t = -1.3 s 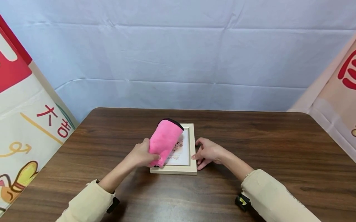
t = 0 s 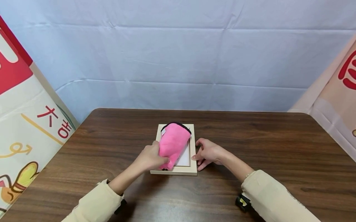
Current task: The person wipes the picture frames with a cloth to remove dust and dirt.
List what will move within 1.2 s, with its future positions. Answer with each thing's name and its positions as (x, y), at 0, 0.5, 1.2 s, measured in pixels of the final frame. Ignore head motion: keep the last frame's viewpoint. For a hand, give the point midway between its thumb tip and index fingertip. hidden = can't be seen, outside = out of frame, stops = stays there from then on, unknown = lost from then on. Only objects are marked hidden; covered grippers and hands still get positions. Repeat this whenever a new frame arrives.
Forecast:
pink cloth with black trim: (174, 144) (162, 142) hidden
left hand: (168, 156) (157, 154) unknown

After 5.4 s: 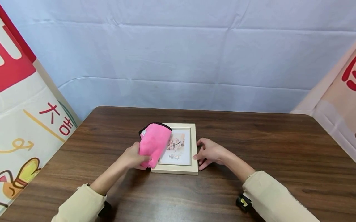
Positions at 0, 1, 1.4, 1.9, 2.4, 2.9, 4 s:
pink cloth with black trim: (155, 143) (156, 130) (155, 138) (154, 147) (155, 145) (157, 133) hidden
left hand: (152, 154) (155, 139) (153, 148) (150, 159) (151, 156) (155, 144) unknown

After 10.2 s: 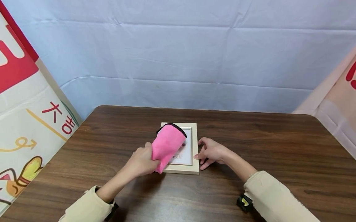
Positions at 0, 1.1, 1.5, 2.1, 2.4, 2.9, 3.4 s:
pink cloth with black trim: (168, 145) (175, 131) (175, 138) (169, 134) (159, 124) (140, 123) hidden
left hand: (159, 158) (169, 141) (168, 147) (163, 143) (155, 134) (139, 131) unknown

